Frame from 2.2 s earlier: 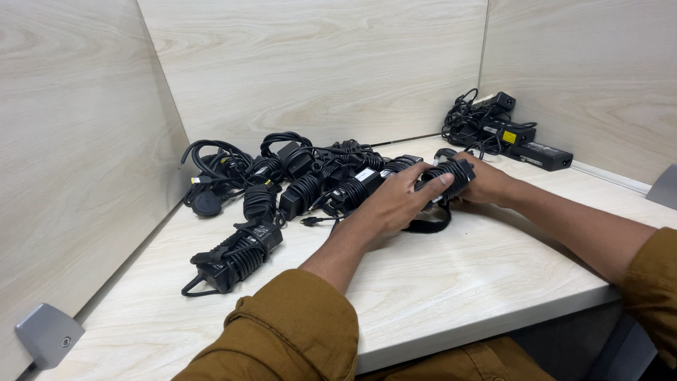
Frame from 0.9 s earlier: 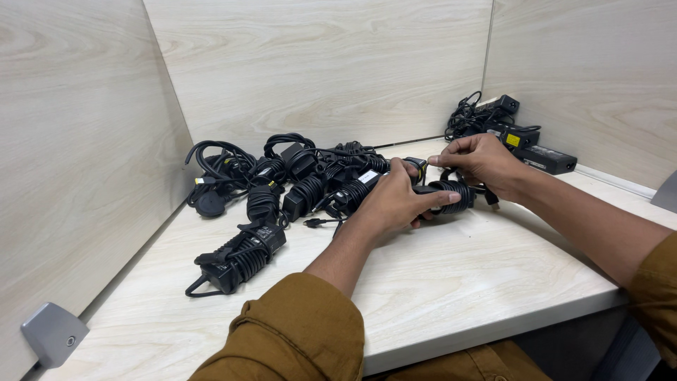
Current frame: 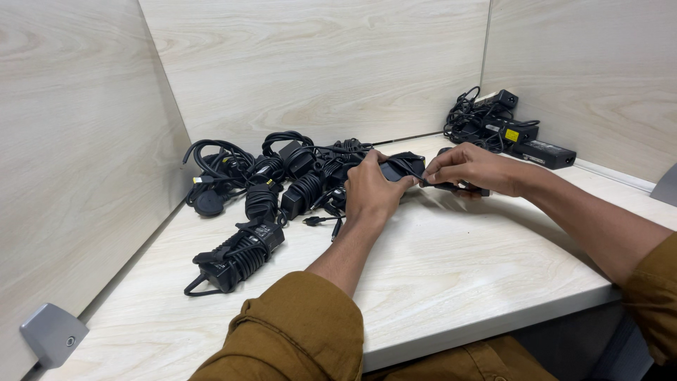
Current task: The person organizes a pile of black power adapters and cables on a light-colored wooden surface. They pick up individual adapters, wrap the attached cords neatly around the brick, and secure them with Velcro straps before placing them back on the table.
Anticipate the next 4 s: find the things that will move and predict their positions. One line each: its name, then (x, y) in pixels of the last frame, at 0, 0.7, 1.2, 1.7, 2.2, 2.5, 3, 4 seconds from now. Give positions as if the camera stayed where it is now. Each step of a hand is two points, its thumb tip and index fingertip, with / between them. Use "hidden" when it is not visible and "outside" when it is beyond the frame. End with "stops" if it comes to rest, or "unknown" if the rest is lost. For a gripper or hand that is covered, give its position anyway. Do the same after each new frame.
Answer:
black cord-wrapped power adapter with Velcro strap: (400, 169) (399, 162) (391, 163) (391, 167) (389, 161) (385, 142) (407, 136) (431, 165)
left hand: (416, 182)/(388, 164) (417, 178)/(390, 153) (407, 179)/(381, 157) (404, 172)/(372, 162) (395, 168)/(389, 176) (379, 144)/(382, 155) (395, 138)/(404, 162) (416, 160)/(402, 171)
right hand: (431, 179)/(430, 189) (449, 155)/(456, 176) (430, 170)/(428, 176) (424, 186)/(430, 175) (419, 187)/(422, 177) (412, 191)/(410, 181) (409, 190)/(428, 194) (422, 184)/(424, 188)

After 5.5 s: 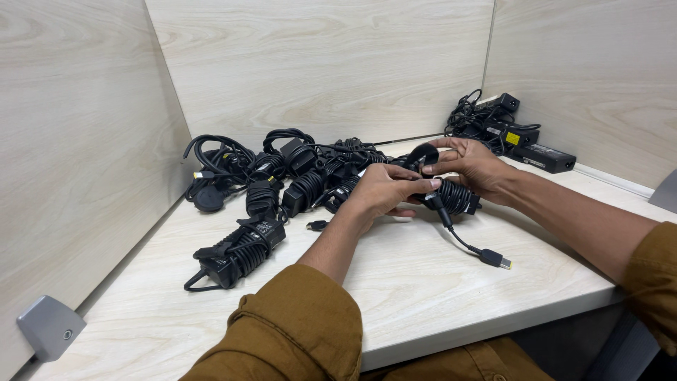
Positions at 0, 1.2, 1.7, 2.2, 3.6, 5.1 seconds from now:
black cord-wrapped power adapter with Velcro strap: (444, 196) (435, 196) (436, 198) (435, 201) (432, 197) (413, 188)
left hand: (439, 187)/(420, 185) (427, 182)/(405, 182) (431, 183)/(416, 182) (426, 184)/(416, 192) (431, 179)/(410, 199) (399, 181)/(390, 191)
right hand: (430, 171)/(427, 151) (447, 133)/(442, 131) (443, 143)/(438, 134) (431, 170)/(433, 162) (442, 128)/(427, 145) (420, 183)/(427, 174)

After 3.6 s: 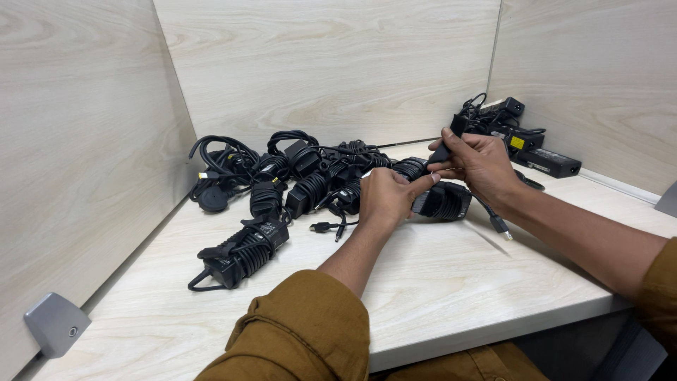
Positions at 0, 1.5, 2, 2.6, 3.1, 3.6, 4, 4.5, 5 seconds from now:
black cord-wrapped power adapter with Velcro strap: (437, 200) (418, 191) (410, 179) (405, 164) (403, 155) (406, 151) (415, 153) (421, 143) (419, 158)
left hand: (436, 182)/(415, 202) (404, 183)/(395, 194) (400, 174)/(397, 189) (392, 163)/(393, 178) (391, 157)/(383, 172) (390, 157)/(385, 172) (395, 158)/(400, 177) (396, 156)/(409, 166) (405, 173)/(429, 184)
right hand: (448, 132)/(433, 148) (425, 186)/(432, 177) (432, 175)/(433, 170) (443, 149)/(434, 156) (441, 159)/(439, 154) (431, 172)/(426, 177) (430, 174)/(422, 178) (433, 161)/(428, 167) (433, 161)/(434, 167)

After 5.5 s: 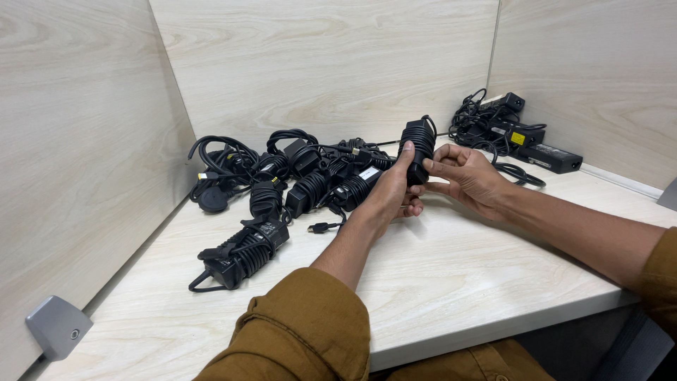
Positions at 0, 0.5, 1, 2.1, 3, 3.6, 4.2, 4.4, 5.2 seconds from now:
black cord-wrapped power adapter with Velcro strap: (417, 150) (380, 138) (363, 149) (345, 140) stops
black power adapter with yellow sticker and loose cord: (518, 134) (518, 134) (518, 134) (518, 134) (518, 134) (523, 134) (501, 136) (508, 155) (484, 157)
black power adapter with white label: (502, 105) (502, 105) (502, 105) (502, 105) (502, 105) (509, 116) (491, 129) (484, 134) (484, 134)
left hand: (407, 144)/(419, 184) (395, 144)/(387, 173) (379, 157)/(345, 157) (339, 149)/(321, 138) (404, 139)/(397, 146) (403, 141)/(396, 148) (410, 147)/(401, 146) (428, 158)/(421, 128) (403, 163)/(407, 155)
right hand: (427, 166)/(433, 161) (450, 166)/(444, 161) (456, 167)/(452, 164) (455, 165)/(450, 161) (502, 128)/(501, 134) (523, 129)/(509, 136) (493, 122)/(473, 117) (447, 161)/(430, 169) (484, 150)/(479, 147)

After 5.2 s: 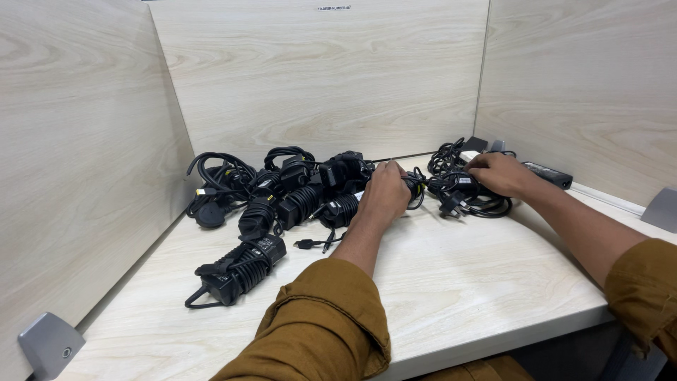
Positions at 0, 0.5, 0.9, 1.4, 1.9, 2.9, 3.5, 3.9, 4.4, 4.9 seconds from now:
black power adapter with yellow sticker and loose cord: (473, 180) (474, 166) (468, 151) (463, 130) (451, 153) (445, 169) (460, 161) (454, 165) (455, 161) (459, 187)
left hand: (396, 184)/(400, 176) (408, 171)/(402, 171) (399, 162)/(396, 164) (383, 146)/(392, 161) (390, 138)/(381, 151) (398, 154)/(403, 156) (402, 152)/(413, 168) (383, 137)/(387, 144) (341, 154)/(347, 158) (366, 157)/(366, 163)
right hand: (474, 172)/(469, 169) (471, 184)/(480, 162) (464, 166)/(475, 156) (461, 125)/(457, 125) (443, 171)/(447, 150) (435, 188)/(450, 171) (448, 178)/(464, 176) (445, 185)/(453, 160) (448, 181)/(457, 163) (431, 193)/(452, 163)

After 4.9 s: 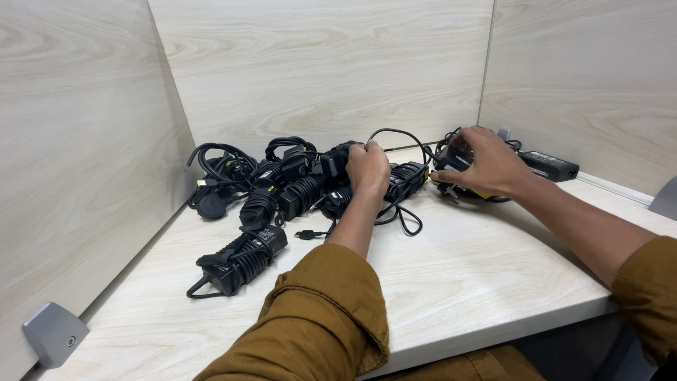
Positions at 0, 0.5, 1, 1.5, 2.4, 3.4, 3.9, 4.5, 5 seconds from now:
black power adapter with yellow sticker and loose cord: (465, 175) (470, 217) (470, 217) (470, 217) (471, 208) (487, 215) (477, 213) stops
left hand: (370, 144)/(369, 151) (389, 142)/(391, 151) (410, 138)/(409, 142) (377, 134)/(379, 146) (367, 152)/(362, 141) (397, 160)/(389, 167) (444, 192)/(427, 141) (443, 185)/(423, 167) (423, 139)/(414, 166)
right hand: (436, 181)/(458, 151) (409, 206)/(402, 198) (411, 193)/(415, 197) (411, 168)/(425, 185) (448, 137)/(442, 160) (438, 145)/(448, 159) (461, 131)/(454, 154) (446, 145)/(441, 156) (453, 146)/(455, 157)

